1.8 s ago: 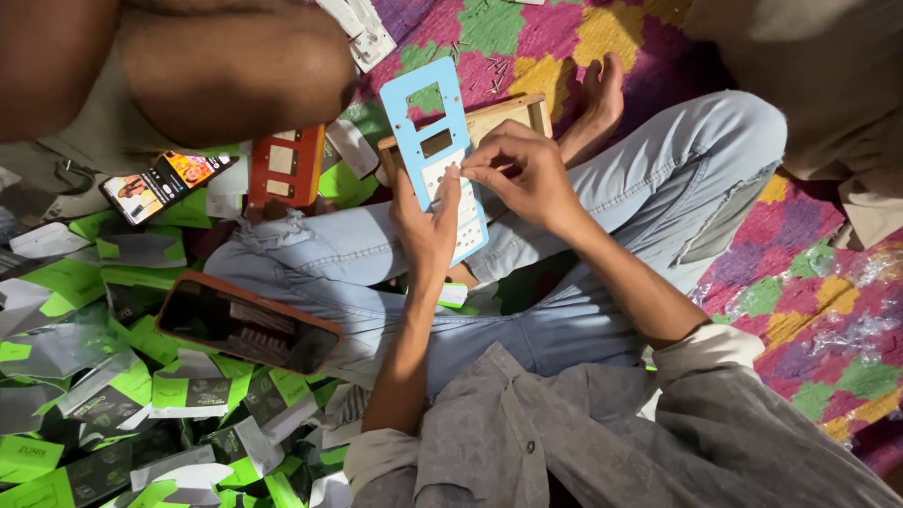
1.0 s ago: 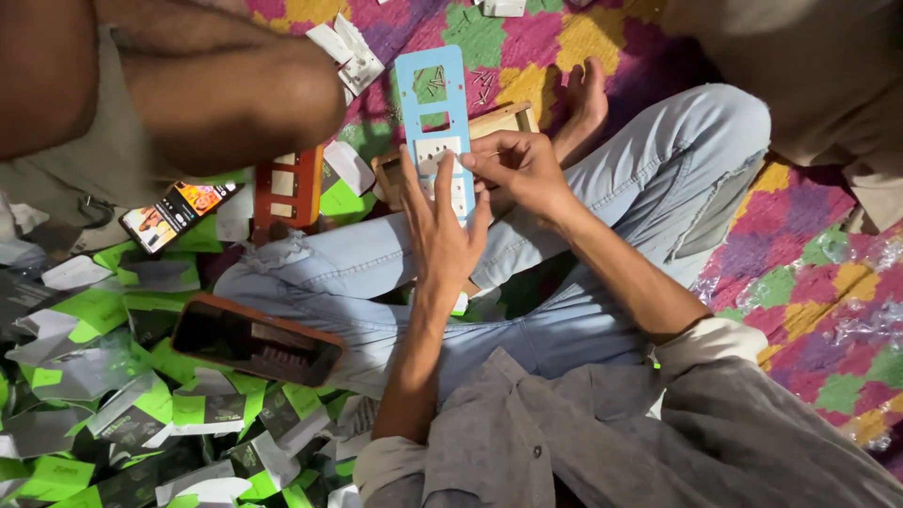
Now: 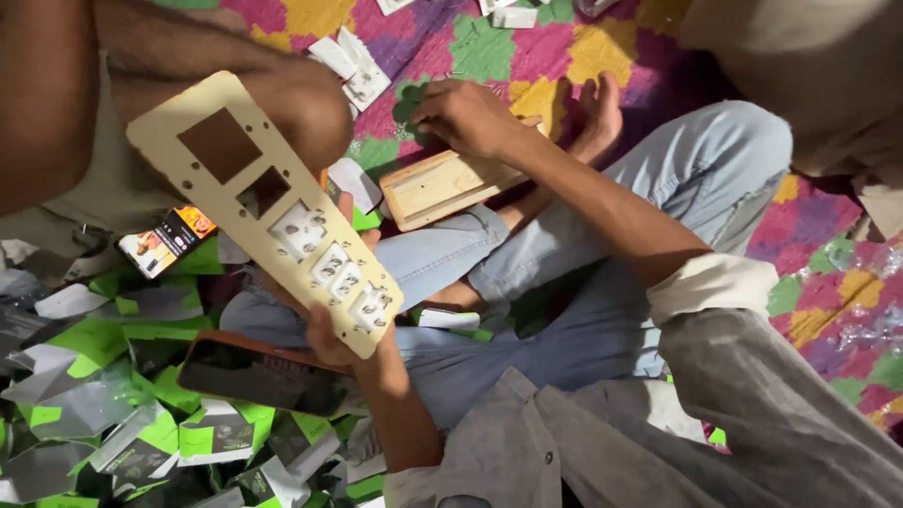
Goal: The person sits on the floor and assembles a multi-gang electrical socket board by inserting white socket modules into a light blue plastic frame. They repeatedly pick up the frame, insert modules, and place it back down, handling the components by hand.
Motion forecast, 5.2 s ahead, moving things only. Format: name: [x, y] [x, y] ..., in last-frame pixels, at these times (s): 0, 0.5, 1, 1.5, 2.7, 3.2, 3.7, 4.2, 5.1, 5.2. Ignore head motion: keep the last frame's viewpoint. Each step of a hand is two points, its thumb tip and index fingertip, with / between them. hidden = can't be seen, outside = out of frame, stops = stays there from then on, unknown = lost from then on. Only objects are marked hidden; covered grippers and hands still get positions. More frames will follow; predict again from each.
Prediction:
light blue socket board frame with cream back: [275, 214] [322, 229] [386, 245] [441, 241] [476, 253] stops
left hand: [317, 304]/[290, 219] [318, 308]/[304, 231] [372, 312]/[361, 240] [432, 290]/[418, 234] [472, 291]/[457, 240] [475, 300]/[463, 249] [476, 298]/[461, 247] [476, 294]/[458, 247] stops
right hand: [424, 131]/[412, 122] [397, 144]/[383, 140] [411, 155]/[389, 138] [486, 169]/[496, 173] [495, 255]/[489, 252] [495, 260]/[498, 248] [480, 267]/[492, 252] stops

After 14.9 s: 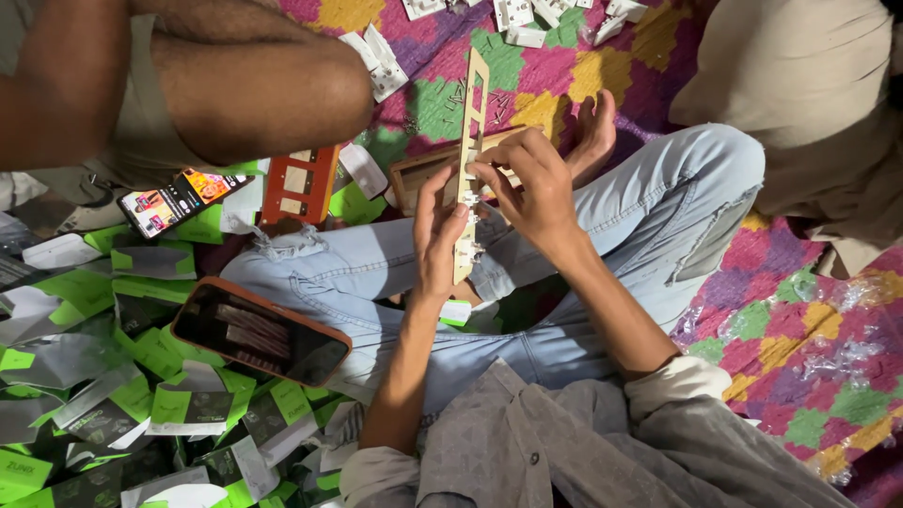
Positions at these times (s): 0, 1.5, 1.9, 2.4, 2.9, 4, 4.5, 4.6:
right hand: [472, 168]/[484, 156] [474, 163]/[485, 150] [484, 155]/[495, 138] [485, 164]/[485, 113] [479, 162]/[485, 112] [480, 160]/[485, 112] [483, 145]/[485, 103] [483, 157]/[486, 106]

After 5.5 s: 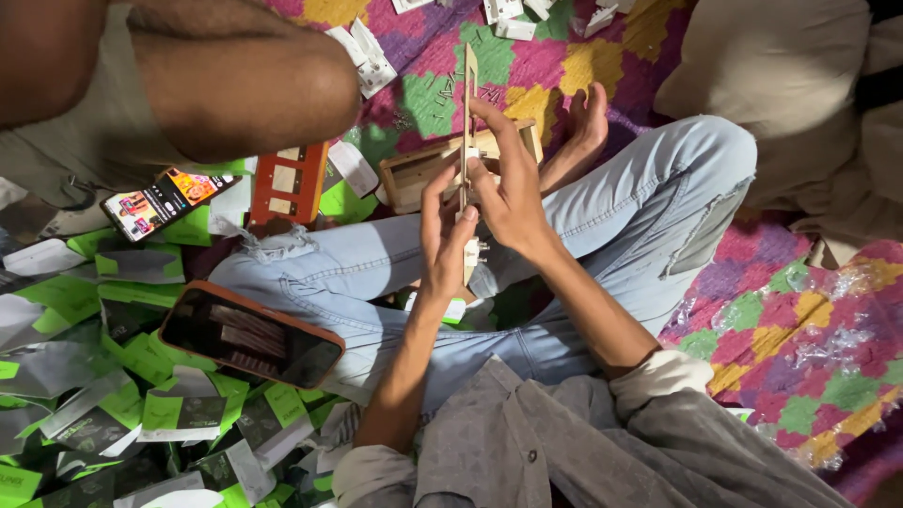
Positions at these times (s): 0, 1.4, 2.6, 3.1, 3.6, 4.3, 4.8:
light blue socket board frame with cream back: [468, 165] [509, 188] [507, 199] [502, 194] [502, 198] [499, 205] [503, 209]
left hand: [473, 213]/[454, 170] [476, 227]/[464, 173] [515, 230]/[482, 164] [512, 227]/[479, 164] [506, 229]/[481, 165] [503, 241]/[471, 168] [512, 245]/[484, 172]
right hand: [477, 159]/[478, 106] [580, 174]/[604, 135] unknown

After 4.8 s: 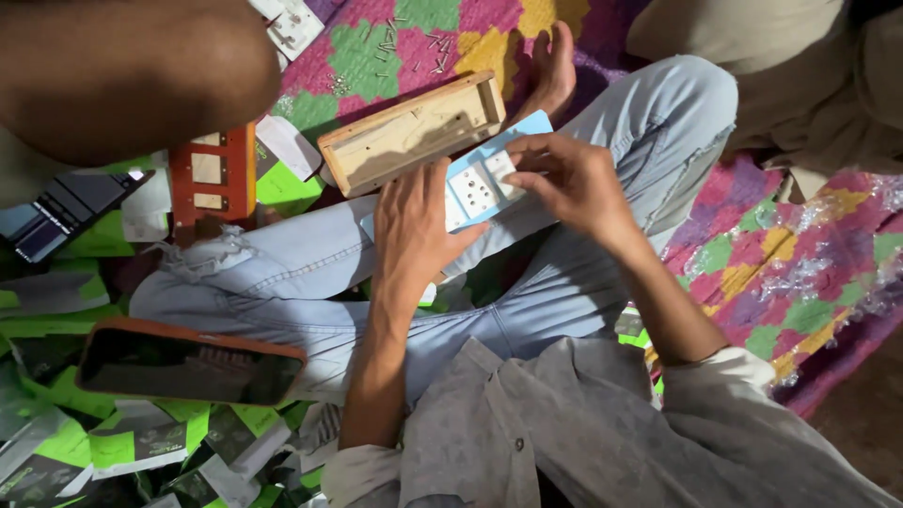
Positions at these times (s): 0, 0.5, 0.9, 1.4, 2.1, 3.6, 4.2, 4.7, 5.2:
left hand: [481, 227]/[443, 151] [479, 230]/[444, 160] [481, 231]/[445, 163] [481, 225]/[445, 155] [485, 219]/[448, 143] [495, 222]/[485, 171] [494, 223]/[487, 174] [494, 221]/[467, 162] [495, 223]/[470, 162]
right hand: [514, 177]/[511, 144] [511, 185]/[518, 162] [498, 191]/[516, 161] [442, 51]/[430, 37] [430, 25]/[426, 14] [502, 165]/[498, 162] [499, 170]/[508, 153] [511, 155]/[504, 153] [511, 151]/[497, 154]

